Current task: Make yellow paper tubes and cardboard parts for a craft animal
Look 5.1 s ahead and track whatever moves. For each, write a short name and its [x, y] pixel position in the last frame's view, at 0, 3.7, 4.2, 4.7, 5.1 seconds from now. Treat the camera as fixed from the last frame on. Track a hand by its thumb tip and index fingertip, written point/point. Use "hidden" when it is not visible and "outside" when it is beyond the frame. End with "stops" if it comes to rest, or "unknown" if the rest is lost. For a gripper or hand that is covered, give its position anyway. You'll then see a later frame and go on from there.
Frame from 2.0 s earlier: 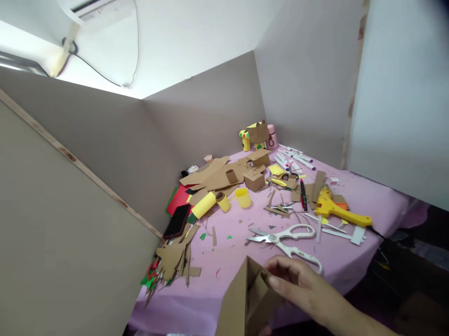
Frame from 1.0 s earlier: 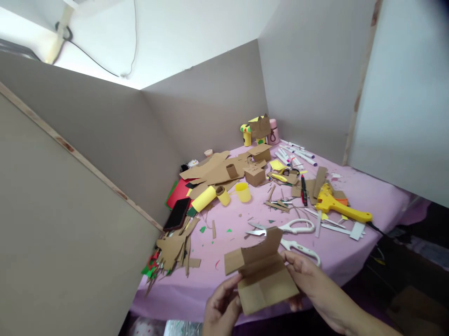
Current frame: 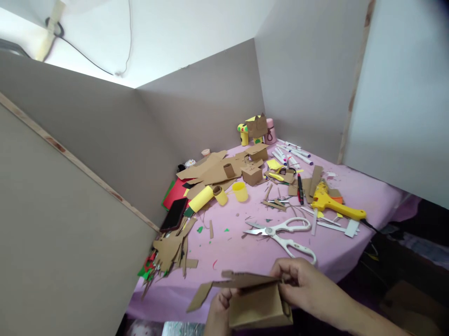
partly rolled brown cardboard strip: [253, 297] [243, 284] [245, 271] [247, 269] [245, 284]
right hand: [273, 294]/[271, 294] [255, 301]/[244, 289] [251, 293]/[242, 279] [257, 286]/[247, 277] [266, 291]/[260, 301]

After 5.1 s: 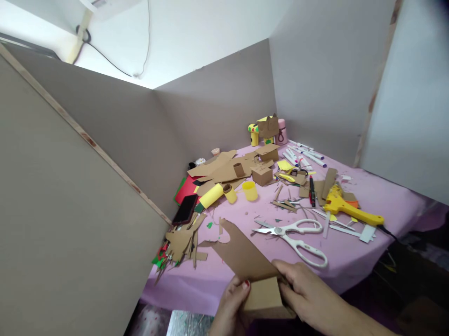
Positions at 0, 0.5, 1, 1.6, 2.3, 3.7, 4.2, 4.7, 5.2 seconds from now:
partly rolled brown cardboard strip: [254, 276] [252, 280] [260, 277] [255, 277] [246, 283] [254, 288] [256, 305] [254, 303] [248, 283]
left hand: [248, 280]/[250, 268] [252, 279]/[262, 286] [253, 282]/[254, 269] [250, 288]/[249, 263] [238, 291]/[235, 285] unknown
right hand: [274, 285]/[268, 294] [272, 270]/[270, 283] [272, 271]/[272, 286] [270, 258]/[266, 275] [272, 287]/[262, 276] [276, 267]/[269, 278] [274, 269]/[262, 279] [272, 272]/[263, 279] [272, 285]/[262, 275]

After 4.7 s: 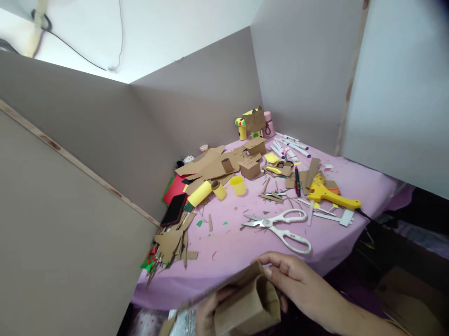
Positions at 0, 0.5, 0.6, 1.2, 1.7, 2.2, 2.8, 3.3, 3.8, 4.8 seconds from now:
partly rolled brown cardboard strip: [242, 299] [237, 279] [237, 278] [244, 278] [246, 300] [229, 284] [241, 271] [237, 274] [238, 272] [236, 278]
left hand: [226, 298]/[225, 290] [239, 299]/[236, 295] [239, 293]/[238, 294] [237, 303]/[232, 293] [229, 293]/[224, 286] [231, 293]/[236, 274] [240, 286]/[240, 278] [229, 274]/[236, 271] [229, 259]/[232, 253] [235, 291]/[243, 270]
right hand: [257, 266]/[249, 275] [258, 279]/[250, 270] [259, 278]/[253, 259] [264, 272]/[263, 287] [265, 285]/[265, 299] [257, 276]/[252, 265] [262, 270]/[263, 265] [260, 269]/[264, 275] [262, 271]/[267, 279] [256, 276]/[267, 283]

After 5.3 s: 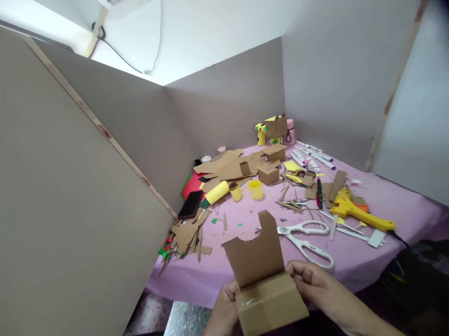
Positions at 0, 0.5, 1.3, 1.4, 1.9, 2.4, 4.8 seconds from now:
partly rolled brown cardboard strip: [262, 280] [267, 277] [260, 268] [261, 267] [259, 257] [269, 179] [263, 180]
left hand: [263, 294]/[265, 287] [258, 308]/[257, 298] [258, 290]/[259, 279] [260, 287]/[261, 275] [255, 279]/[255, 276] [249, 246]/[251, 249] unknown

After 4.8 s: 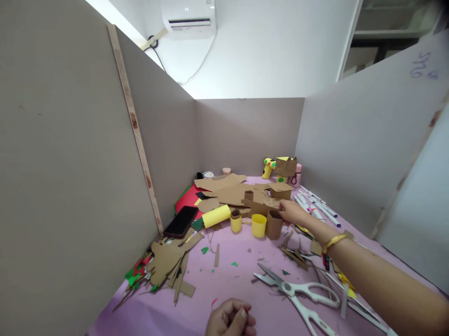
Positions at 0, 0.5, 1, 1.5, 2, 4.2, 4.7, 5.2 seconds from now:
partly rolled brown cardboard strip: [270, 217] [277, 206] [312, 306] [297, 323] [275, 331] [263, 332] outside outside
right hand: [275, 215]/[276, 211] [289, 207]/[288, 207] [330, 323]/[319, 317] outside/[318, 335] outside outside outside outside/[292, 332]

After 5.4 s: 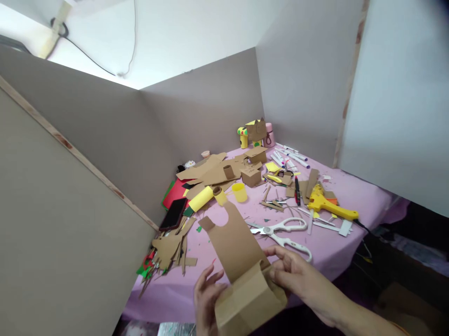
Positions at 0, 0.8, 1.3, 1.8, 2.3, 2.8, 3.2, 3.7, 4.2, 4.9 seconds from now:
partly rolled brown cardboard strip: [243, 275] [242, 282] [241, 282] [249, 298] [251, 295] [252, 288] [241, 277] [259, 261] [255, 262] [241, 265]
left hand: [215, 278]/[213, 269] [237, 299]/[235, 292] [240, 298]/[237, 292] [243, 305]/[240, 301] [244, 311]/[243, 308] [243, 308]/[245, 307] [241, 305]/[243, 294] [244, 284]/[234, 270] [222, 279]/[228, 271] [229, 280]/[225, 272]
right hand: [264, 273]/[258, 261] [269, 277]/[256, 261] [269, 287]/[262, 280] [277, 291]/[262, 269] [271, 277]/[257, 253] [272, 269]/[258, 239] [276, 288]/[268, 284] [272, 281]/[277, 274] [270, 273]/[271, 271] [261, 261]/[258, 249]

